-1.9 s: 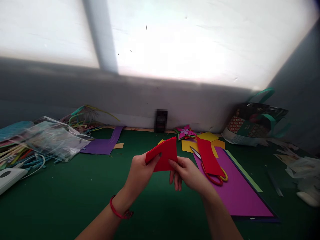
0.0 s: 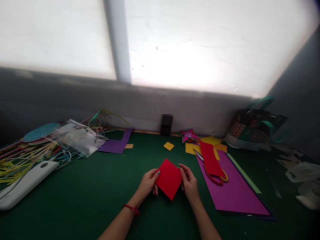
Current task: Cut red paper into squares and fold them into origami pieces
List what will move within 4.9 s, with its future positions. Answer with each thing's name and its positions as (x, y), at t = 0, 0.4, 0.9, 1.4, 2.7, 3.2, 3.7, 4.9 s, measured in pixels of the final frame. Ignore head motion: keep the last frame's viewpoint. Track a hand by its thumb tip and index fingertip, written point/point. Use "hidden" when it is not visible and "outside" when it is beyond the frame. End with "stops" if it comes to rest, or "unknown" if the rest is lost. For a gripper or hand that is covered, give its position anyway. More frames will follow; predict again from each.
creased red paper sheet: (169, 179) (167, 177) (168, 178) (168, 178) (168, 177) (171, 176) (174, 177) (175, 177)
red and yellow handled scissors: (210, 171) (210, 171) (210, 171) (209, 169) (200, 159) (192, 169) (196, 171) (196, 170)
flat red paper strip: (210, 159) (210, 159) (210, 159) (210, 157) (219, 158) stops
left hand: (160, 170)/(164, 170) (159, 170)/(163, 171) (159, 171)/(163, 171) (160, 171)/(162, 171) (158, 170)/(162, 170) (163, 174)/(162, 164) (168, 187)/(163, 166) (167, 184)/(164, 166)
right hand: (183, 169)/(179, 166) (184, 170)/(179, 171) (217, 173)/(217, 172) (217, 170)/(213, 168) (192, 162)/(196, 164) (184, 171)/(188, 173) (188, 171)/(192, 174) (187, 171)/(191, 174)

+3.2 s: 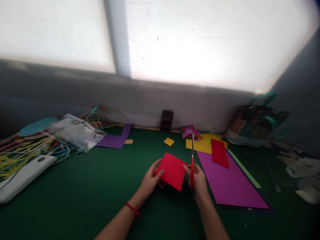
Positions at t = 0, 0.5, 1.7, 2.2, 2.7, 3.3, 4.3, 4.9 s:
creased red paper sheet: (171, 171) (174, 171) (175, 172) (168, 169) (161, 165) (165, 165) (161, 154) (161, 132)
red and yellow handled scissors: (193, 163) (198, 166) (197, 164) (185, 168) (190, 166) (195, 164) (199, 165) (186, 171)
left hand: (162, 169)/(162, 159) (168, 181)/(163, 161) (167, 179)/(164, 161) (159, 171)/(159, 161) (157, 166)/(158, 164) (156, 167)/(158, 163) (150, 162)/(151, 167) (150, 142)/(149, 147)
right hand: (184, 166)/(189, 168) (188, 166)/(192, 169) (187, 165)/(192, 168) (178, 169)/(180, 171) (181, 169)/(185, 169) (186, 167)/(190, 168) (192, 163)/(189, 168) unknown

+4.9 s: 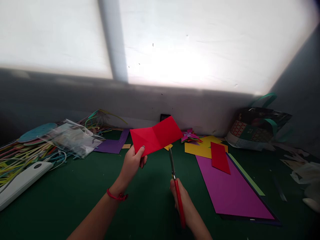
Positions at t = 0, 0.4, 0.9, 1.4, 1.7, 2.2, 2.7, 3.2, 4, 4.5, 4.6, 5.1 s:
creased red paper sheet: (156, 137) (163, 139) (167, 146) (154, 135) (159, 137) (180, 167) (171, 174) (165, 171) (169, 176) (169, 183) (167, 185) (166, 186)
red and yellow handled scissors: (180, 180) (173, 184) (171, 183) (170, 184) (174, 186) (173, 199) stops
left hand: (144, 147)/(144, 153) (150, 148)/(148, 154) (154, 153)/(148, 161) (144, 146)/(143, 153) (147, 146)/(147, 153) (165, 171)/(164, 178) (160, 165)/(169, 168) (161, 165)/(164, 163) (166, 178)/(163, 190) (167, 189)/(164, 198) (165, 191)/(163, 201) (163, 195)/(167, 195)

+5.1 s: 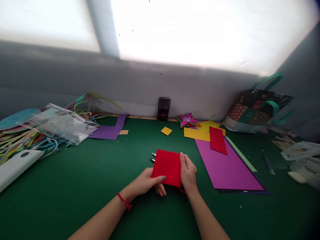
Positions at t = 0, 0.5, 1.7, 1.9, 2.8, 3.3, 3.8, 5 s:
creased red paper sheet: (167, 168) (164, 162) (155, 158) (155, 157) (155, 155) (165, 151) (172, 156) (159, 160)
left hand: (166, 176)/(169, 176) (163, 169)/(166, 169) (148, 158)/(164, 165) (149, 158)/(164, 168) (143, 156)/(165, 165) (155, 160)/(161, 168) (156, 159)/(156, 161) (160, 170)/(164, 164)
right hand: (181, 155)/(177, 162) (178, 158)/(173, 156) (170, 165)/(167, 152) (169, 166)/(167, 152) (168, 168)/(166, 153) (174, 159)/(170, 163) (182, 158)/(174, 158) (171, 168)/(173, 169)

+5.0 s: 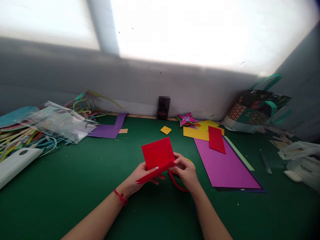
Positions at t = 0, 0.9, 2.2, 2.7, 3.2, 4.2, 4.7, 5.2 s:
creased red paper sheet: (158, 159) (165, 165) (165, 170) (165, 172) (167, 172) stops
left hand: (159, 168)/(163, 163) (159, 163)/(164, 160) (155, 160)/(161, 155) (154, 160)/(158, 157) (155, 162)/(159, 160) (158, 160)/(161, 160) stops
right hand: (170, 166)/(172, 167) (178, 156)/(178, 155) (172, 158)/(171, 157) (170, 159)/(171, 158) (172, 160)/(172, 159) (176, 156)/(174, 156) stops

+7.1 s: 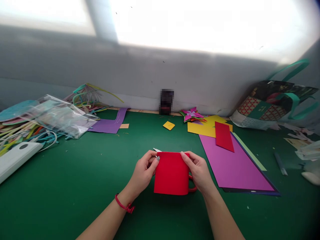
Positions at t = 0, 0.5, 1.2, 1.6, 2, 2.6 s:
right hand: (183, 153)/(177, 155) (186, 152)/(177, 154) (186, 152)/(186, 165) (186, 152)/(185, 164) (186, 153)/(186, 166) (186, 152)/(174, 153)

